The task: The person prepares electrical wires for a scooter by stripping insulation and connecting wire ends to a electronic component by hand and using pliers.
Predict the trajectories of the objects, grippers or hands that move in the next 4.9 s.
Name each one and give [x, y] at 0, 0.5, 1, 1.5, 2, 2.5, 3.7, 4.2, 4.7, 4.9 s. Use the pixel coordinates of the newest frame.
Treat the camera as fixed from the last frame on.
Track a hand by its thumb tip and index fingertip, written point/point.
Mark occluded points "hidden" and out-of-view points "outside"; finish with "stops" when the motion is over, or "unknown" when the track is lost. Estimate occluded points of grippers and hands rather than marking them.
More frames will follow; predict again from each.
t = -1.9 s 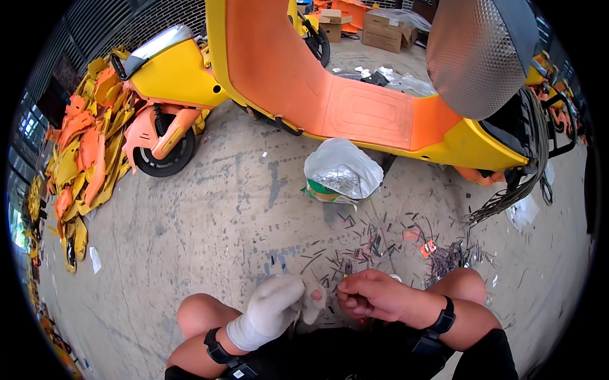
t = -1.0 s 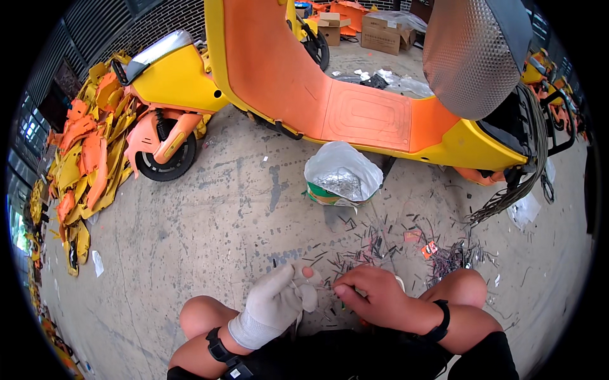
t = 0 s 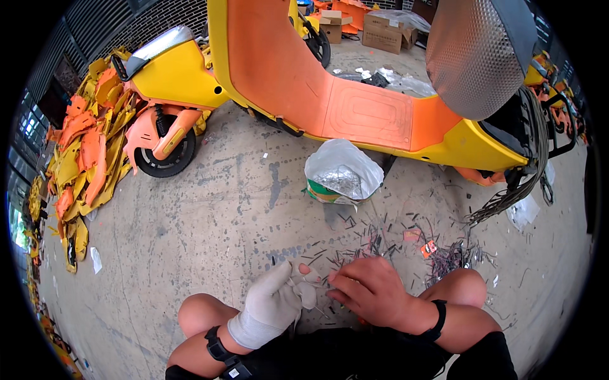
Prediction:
short thin wire piece: [323, 287] [328, 290] [328, 289] [325, 293] [327, 297] [345, 280] [343, 290] [337, 295] [339, 288] [333, 289]
left hand: [279, 264]/[302, 269] [284, 267]/[309, 275] [280, 267]/[304, 278] [280, 267]/[305, 274] [301, 289]/[310, 305] [311, 288]/[317, 292] [333, 298]/[337, 289] [332, 300]/[335, 300] [326, 296]/[329, 290] [323, 295]/[325, 294]
right hand: [336, 295]/[333, 280] [338, 290]/[337, 289] [342, 285]/[335, 285] [336, 301]/[334, 286] [340, 294]/[339, 307] [366, 258]/[366, 271] [346, 297]/[351, 293] [348, 303]/[338, 291] [342, 291]/[345, 294] [343, 304]/[336, 286]

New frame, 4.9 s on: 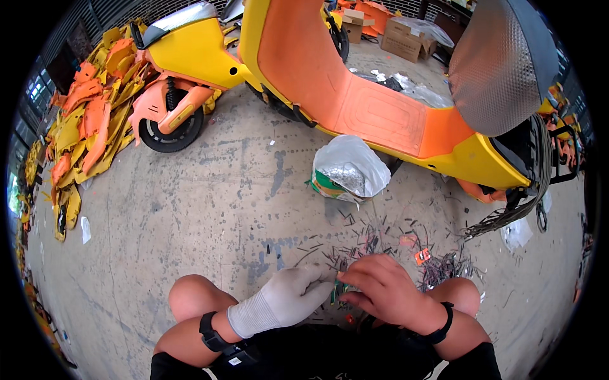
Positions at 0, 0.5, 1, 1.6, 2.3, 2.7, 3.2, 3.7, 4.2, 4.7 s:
short thin wire piece: [337, 281] [344, 291] [338, 288] [342, 284] [340, 293] [335, 283] [346, 285] [354, 279] [361, 275] [353, 267]
left hand: [327, 286]/[328, 286] [331, 295]/[340, 288] [330, 294]/[331, 292] [328, 290]/[331, 282] [331, 298]/[332, 291] [330, 288]/[326, 286] [330, 290]/[331, 298] [323, 292]/[326, 287] [318, 290]/[321, 285] [314, 286]/[315, 274]
right hand: [345, 298]/[342, 278] [345, 295]/[345, 302] [350, 297]/[343, 285] [349, 287]/[347, 292] [343, 294]/[344, 305] [343, 296]/[341, 279] [361, 287]/[363, 279] [371, 276]/[376, 277] [382, 251]/[383, 276] [374, 270]/[372, 247]

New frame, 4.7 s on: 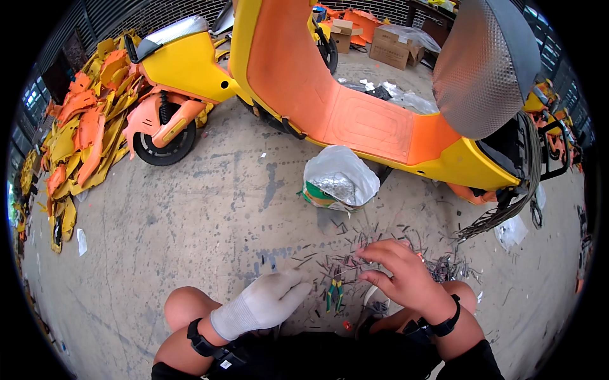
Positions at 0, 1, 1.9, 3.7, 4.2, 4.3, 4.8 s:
short thin wire piece: [343, 273] [348, 282] [344, 265] [355, 264] [356, 260] stops
right hand: [363, 275]/[360, 253] [371, 262]/[377, 284] [372, 264]/[368, 247] [389, 243]/[389, 262] [390, 247]/[385, 247] [390, 247]/[383, 246] [391, 246]/[390, 251]

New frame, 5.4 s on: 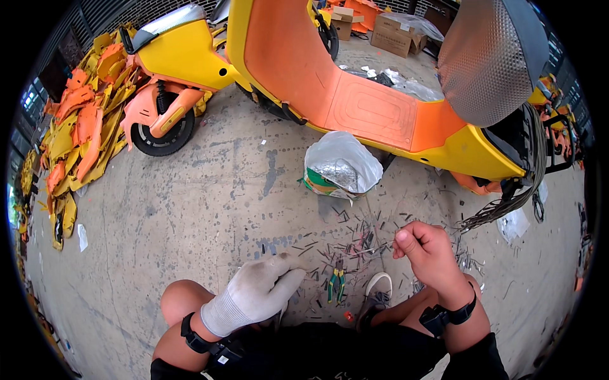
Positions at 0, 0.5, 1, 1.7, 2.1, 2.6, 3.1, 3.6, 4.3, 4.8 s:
short thin wire piece: [365, 251] [342, 261] [317, 267] [317, 264] [326, 264] [330, 273] [334, 272] [327, 269] [329, 269] [332, 273]
left hand: [297, 275]/[301, 271] [291, 263]/[296, 263] [304, 246]/[317, 245] [311, 254]/[316, 260] [311, 272]/[313, 266] [314, 273]/[319, 281] [315, 277]/[318, 273] [308, 272]/[313, 282] [309, 275]/[313, 285] [316, 281]/[313, 270]
right hand: [396, 235]/[397, 246] [378, 249]/[378, 254] [322, 275]/[326, 282] [317, 272]/[325, 273] [341, 275]/[333, 248] [342, 274]/[346, 266] [343, 260]/[346, 283] [350, 271]/[340, 257] [345, 269]/[346, 260] [347, 260]/[352, 279]

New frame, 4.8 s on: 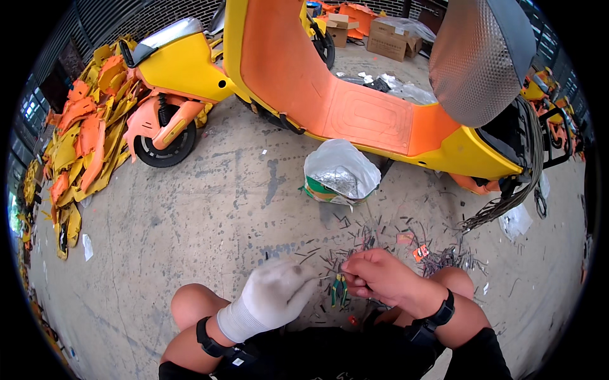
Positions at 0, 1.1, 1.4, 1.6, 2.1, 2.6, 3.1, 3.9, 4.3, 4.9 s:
short thin wire piece: [329, 276] [355, 230] [381, 200] [384, 185] [323, 256] [318, 258] [323, 265] [311, 257] [307, 262] [327, 270]
left hand: [314, 284]/[310, 274] [278, 244]/[297, 244] [251, 233]/[267, 229] [267, 237]/[277, 232] [288, 239]/[298, 221] [307, 265]/[317, 263] [317, 275]/[323, 274] [303, 262]/[318, 256] [300, 259]/[313, 256] [320, 280]/[325, 282]
right hand: [343, 264]/[349, 282] [369, 222]/[364, 243] [386, 196]/[379, 214] [389, 181]/[383, 198] [326, 252]/[322, 264] [323, 262]/[320, 251] [326, 268]/[328, 259] [314, 291]/[311, 262] [314, 322]/[308, 262] [336, 271]/[323, 249]

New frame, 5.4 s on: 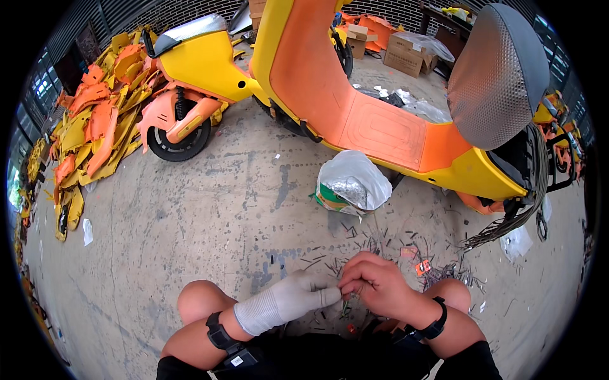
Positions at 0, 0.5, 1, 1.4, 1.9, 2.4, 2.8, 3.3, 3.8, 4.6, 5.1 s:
left hand: [341, 292]/[344, 294] [339, 289]/[342, 292] [334, 291]/[334, 299] [325, 295]/[326, 289] [325, 285]/[328, 291] [332, 296]/[327, 294] [326, 281]/[330, 291] [328, 300]/[331, 297] [327, 288]/[328, 301] [332, 287]/[333, 290] [330, 292]/[330, 288]
right hand: [344, 288]/[340, 283] [346, 283]/[346, 278] [347, 289]/[343, 280] [343, 285]/[342, 297] [340, 285]/[342, 272] [340, 285]/[344, 299] [343, 282]/[340, 264] [340, 285]/[343, 299] [343, 286]/[341, 275] [343, 280]/[341, 269] [342, 283]/[340, 287]

